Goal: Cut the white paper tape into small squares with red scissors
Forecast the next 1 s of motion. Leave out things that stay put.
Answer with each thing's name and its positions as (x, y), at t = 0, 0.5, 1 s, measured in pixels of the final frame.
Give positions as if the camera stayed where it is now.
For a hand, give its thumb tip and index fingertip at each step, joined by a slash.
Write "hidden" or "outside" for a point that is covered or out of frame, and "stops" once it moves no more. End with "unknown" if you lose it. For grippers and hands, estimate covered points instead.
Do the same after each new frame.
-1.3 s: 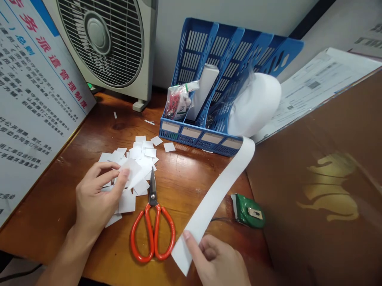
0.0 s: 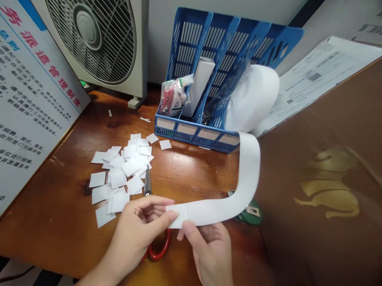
long white paper tape: (243, 200) (239, 201) (236, 203)
left hand: (177, 210)/(173, 203) (181, 217)/(183, 214) (173, 211)/(177, 214)
right hand: (183, 219)/(185, 217) (181, 217)/(178, 224) (177, 216)/(174, 221)

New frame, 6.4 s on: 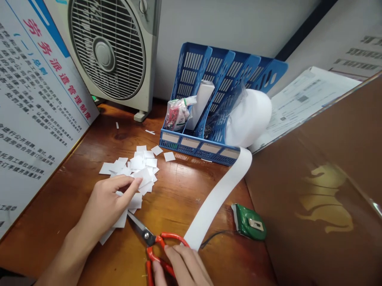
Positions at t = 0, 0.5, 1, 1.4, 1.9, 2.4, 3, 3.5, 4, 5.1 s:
long white paper tape: (216, 197) (214, 194) (207, 184) (213, 175) (224, 185) (226, 194) (217, 192) (232, 198) (237, 210) (228, 205)
white paper template square: (141, 178) (136, 175) (125, 167) (122, 169) (148, 194) (156, 198) (150, 190) (172, 210) (179, 203) (173, 210)
small white paper square: (141, 178) (137, 175) (127, 168) (131, 172) (149, 194) (163, 207) (182, 184) stops
left hand: (140, 180)/(135, 195) (131, 175)/(132, 178) (123, 169)/(124, 182) (121, 170)/(129, 168) (145, 195)/(149, 202) (154, 196)/(144, 211) (149, 190)/(149, 203) (169, 205)/(163, 209) (180, 200)/(174, 194) (174, 205)/(176, 204)

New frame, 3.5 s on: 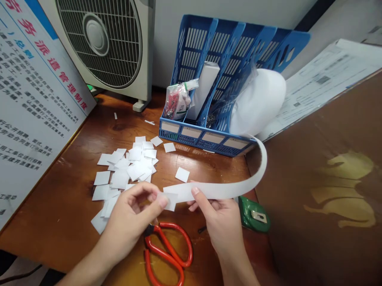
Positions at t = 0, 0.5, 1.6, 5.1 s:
long white paper tape: (233, 190) (239, 202) (228, 196) (220, 172)
white paper template square: (169, 201) (176, 194) (170, 201) (161, 197)
left hand: (165, 196)/(159, 200) (177, 191)/(172, 185) (170, 196)/(173, 195) (161, 192)/(165, 194)
right hand: (193, 188)/(190, 184) (203, 191)/(202, 185) (172, 221)/(176, 219) unknown

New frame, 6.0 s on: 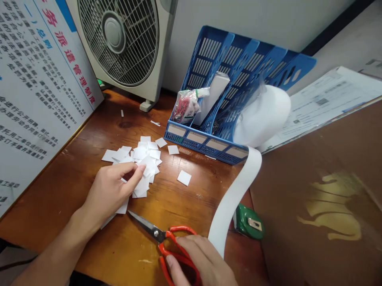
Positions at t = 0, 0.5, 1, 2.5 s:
long white paper tape: (234, 196) (230, 192) (233, 182) (225, 191)
white paper template square: (145, 166) (146, 164) (183, 198) (179, 204)
left hand: (143, 169)/(136, 184) (140, 166)/(142, 167) (181, 197)/(172, 202) (184, 204)/(187, 198)

